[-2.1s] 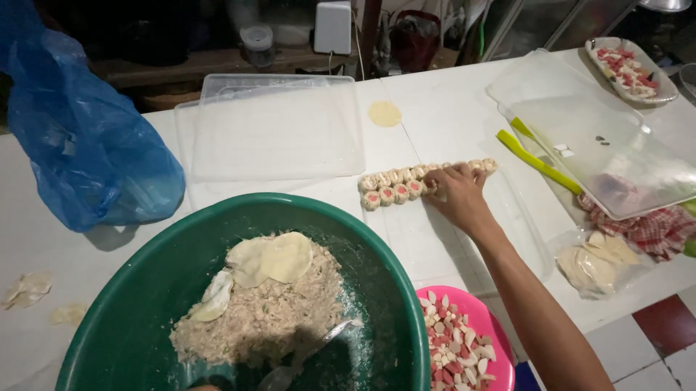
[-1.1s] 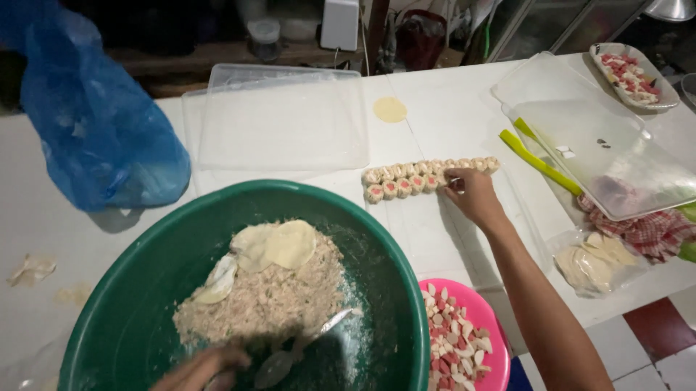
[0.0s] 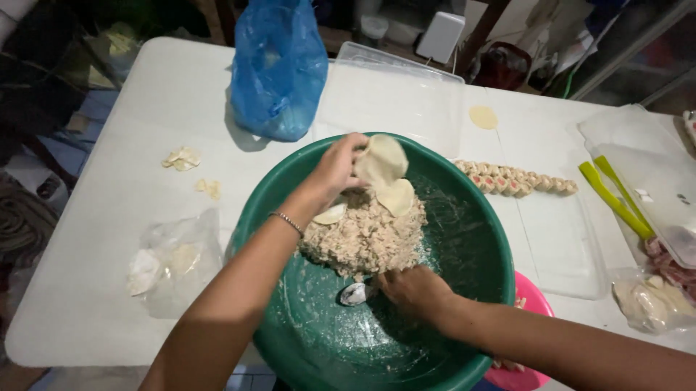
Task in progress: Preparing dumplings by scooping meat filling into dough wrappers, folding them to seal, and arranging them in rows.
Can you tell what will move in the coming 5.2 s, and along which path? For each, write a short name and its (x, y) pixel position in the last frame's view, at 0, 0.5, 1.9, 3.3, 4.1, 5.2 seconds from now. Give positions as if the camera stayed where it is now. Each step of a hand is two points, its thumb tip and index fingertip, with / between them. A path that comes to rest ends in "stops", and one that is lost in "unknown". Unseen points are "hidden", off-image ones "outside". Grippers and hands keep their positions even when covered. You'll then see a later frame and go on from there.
metal spoon: (363, 291) (348, 312) (401, 262) (363, 284) (432, 227) (407, 248)
dough wrapper for a dumpling: (381, 161) (375, 153) (380, 175) (339, 268) (398, 295) (318, 308)
left hand: (361, 135)/(374, 151) (364, 130)/(360, 139) (355, 137)/(382, 144) (294, 262)/(336, 245) (437, 361)/(377, 276) (353, 313)/(326, 306)
right hand: (396, 293)/(377, 272) (391, 303)/(375, 293) (430, 278)/(427, 306) (400, 315)/(396, 308) (419, 287)/(445, 294) (446, 284)/(430, 254)

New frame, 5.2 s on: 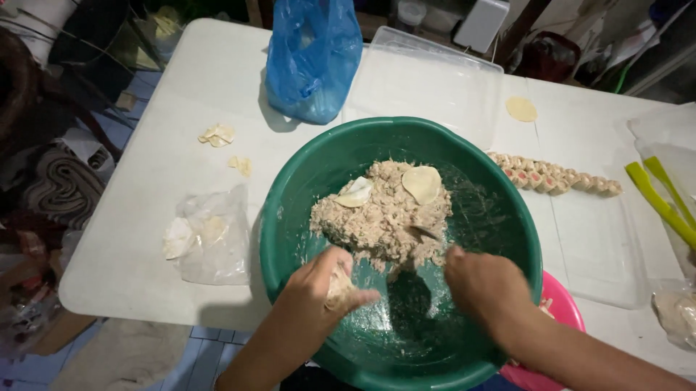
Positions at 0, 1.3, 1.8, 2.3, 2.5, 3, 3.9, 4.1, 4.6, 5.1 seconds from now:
metal spoon: (431, 236) (427, 283) (402, 276) (400, 274) (395, 282) (404, 222) (404, 262) (399, 249) (402, 252) (389, 258)
dough wrapper for a dumpling: (338, 287) (368, 274) (358, 273) (365, 272) (364, 280) (333, 235) (364, 254) (364, 251) (367, 248) (354, 253)
left hand: (374, 292)/(348, 283) (369, 292)/(397, 264) (371, 283)/(388, 265) (382, 281)/(391, 271) (359, 263)/(377, 279) (323, 262)/(338, 238) (384, 273)/(389, 255) (389, 271)/(388, 239) (381, 276)/(388, 234) (375, 267)/(387, 247)
right hand: (470, 274)/(454, 244) (474, 325)/(500, 339) (445, 318)/(462, 336) (436, 315)/(468, 332) (432, 318)/(449, 334) (438, 244)/(435, 259) (447, 286)/(450, 300) (439, 282)/(451, 277) (443, 287)/(458, 286) (429, 283)/(452, 303)

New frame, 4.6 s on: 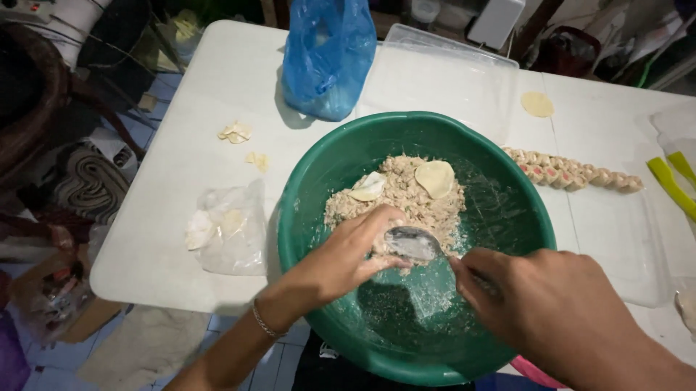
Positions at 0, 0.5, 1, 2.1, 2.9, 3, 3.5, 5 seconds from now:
metal spoon: (419, 245) (405, 250) (399, 255) (439, 220) (410, 256) (424, 251) (414, 252) (411, 245)
dough wrapper for a dumpling: (384, 241) (371, 246) (372, 249) (344, 236) (381, 251) (383, 237) (376, 251) (375, 236)
left hand: (398, 269)/(405, 227) (392, 260)/(403, 240) (402, 275)/(394, 253) (366, 259)/(349, 243) (415, 285)/(407, 252) (402, 264)/(395, 233) (402, 276)/(410, 246) (388, 253)/(409, 221)
right hand: (460, 279)/(475, 278) (445, 275)/(469, 295) (437, 279)/(452, 291) (474, 254)/(462, 241) (446, 285)/(457, 298) (462, 283)/(470, 302) (458, 282)/(471, 302) (447, 272)/(465, 296)

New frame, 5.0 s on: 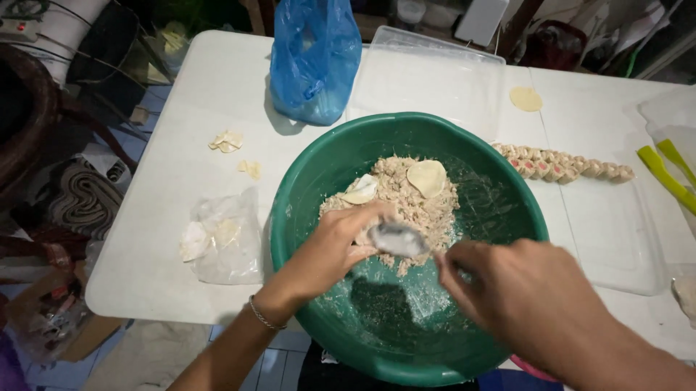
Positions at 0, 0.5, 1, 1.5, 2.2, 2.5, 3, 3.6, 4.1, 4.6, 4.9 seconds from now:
metal spoon: (405, 241) (392, 240) (380, 262) (402, 258) (446, 250) stops
dough wrapper for a dumpling: (368, 234) (364, 235) (358, 246) (414, 252) (447, 290) (496, 289) (421, 283) (356, 277) (403, 275) (462, 283) (451, 286)
left hand: (382, 250)/(401, 217) (402, 262)/(396, 234) (409, 286)/(381, 259) (420, 272)/(412, 187) (416, 246)/(421, 238) (368, 263)/(369, 272) (383, 303)/(397, 291) (392, 317)/(386, 298) (436, 293)/(420, 267) (488, 291)/(464, 295) (463, 309)/(459, 296)
right hand: (440, 266)/(459, 289) (425, 261)/(447, 279) (418, 268)/(417, 272) (402, 282)/(413, 238) (436, 310)/(437, 269) (488, 299)/(482, 275) (488, 324)/(456, 290) (536, 292)/(541, 279) (579, 301)/(573, 295) (487, 301)/(484, 280) (452, 318)/(457, 286)

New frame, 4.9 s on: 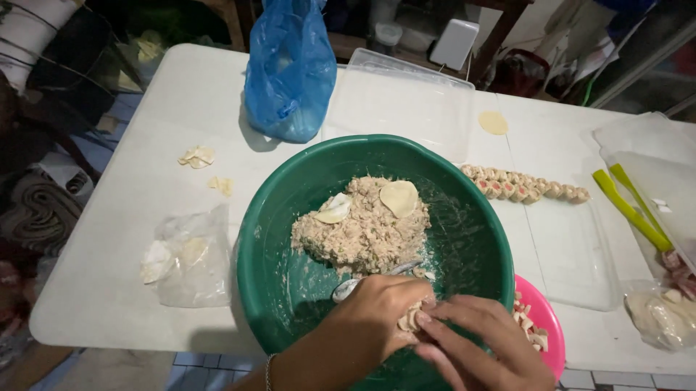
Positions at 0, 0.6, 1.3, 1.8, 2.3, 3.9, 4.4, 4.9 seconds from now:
dough wrapper for a dumpling: (412, 317) (408, 307) (403, 314) (382, 300) (382, 319) (555, 197) (556, 197) (545, 198)
left hand: (425, 339)/(420, 328) (417, 328)/(432, 307) (426, 314)/(416, 321) (412, 322)/(404, 321) (316, 271)/(389, 228) unknown
right hand: (412, 350)/(417, 318) (439, 367)/(435, 319) (409, 360)/(410, 310) (431, 326)/(439, 299) (382, 339)/(373, 297) (553, 207)/(554, 187) (555, 210)/(553, 186) (562, 204)/(567, 178)

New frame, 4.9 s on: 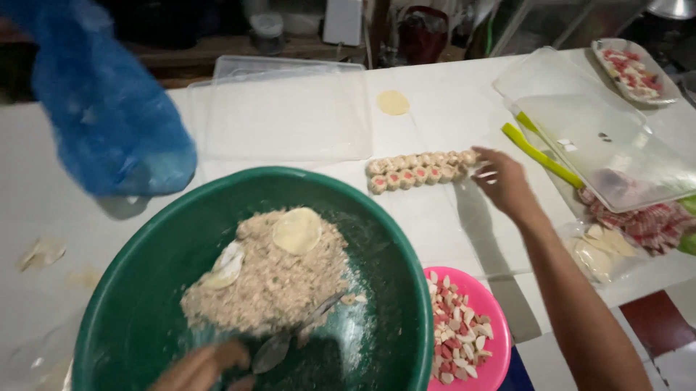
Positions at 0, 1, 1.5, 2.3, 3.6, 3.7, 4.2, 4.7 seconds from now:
metal spoon: (294, 331) (287, 341) (272, 354) (275, 354) (260, 362) (260, 362) (260, 362) (271, 347)
round yellowish dough wrapper: (297, 230) (282, 214) (273, 213) (273, 213) (273, 213) (273, 213) (273, 213) hidden
floury white dough wrapper: (225, 265) (232, 249) (235, 239) (285, 286) (292, 260) (277, 239) (194, 224) (184, 216)
thin pale dough wrapper: hidden hidden hidden hidden hidden hidden (296, 196) (263, 222)
left hand: (255, 374)/(256, 355) (252, 238)/(256, 230) (222, 232)/(225, 232) (301, 288)/(293, 264) (267, 283)/(271, 267) (235, 260)/(239, 239) (162, 221)/(156, 237) (133, 215)/(164, 198)
right hand: (476, 178)/(473, 150) (335, 323)/(339, 309) (302, 359)/(322, 341) (305, 348)/(326, 341) (303, 263)/(308, 258) (309, 246)/(308, 241) (292, 241)/(290, 223) (322, 331)/(327, 315)

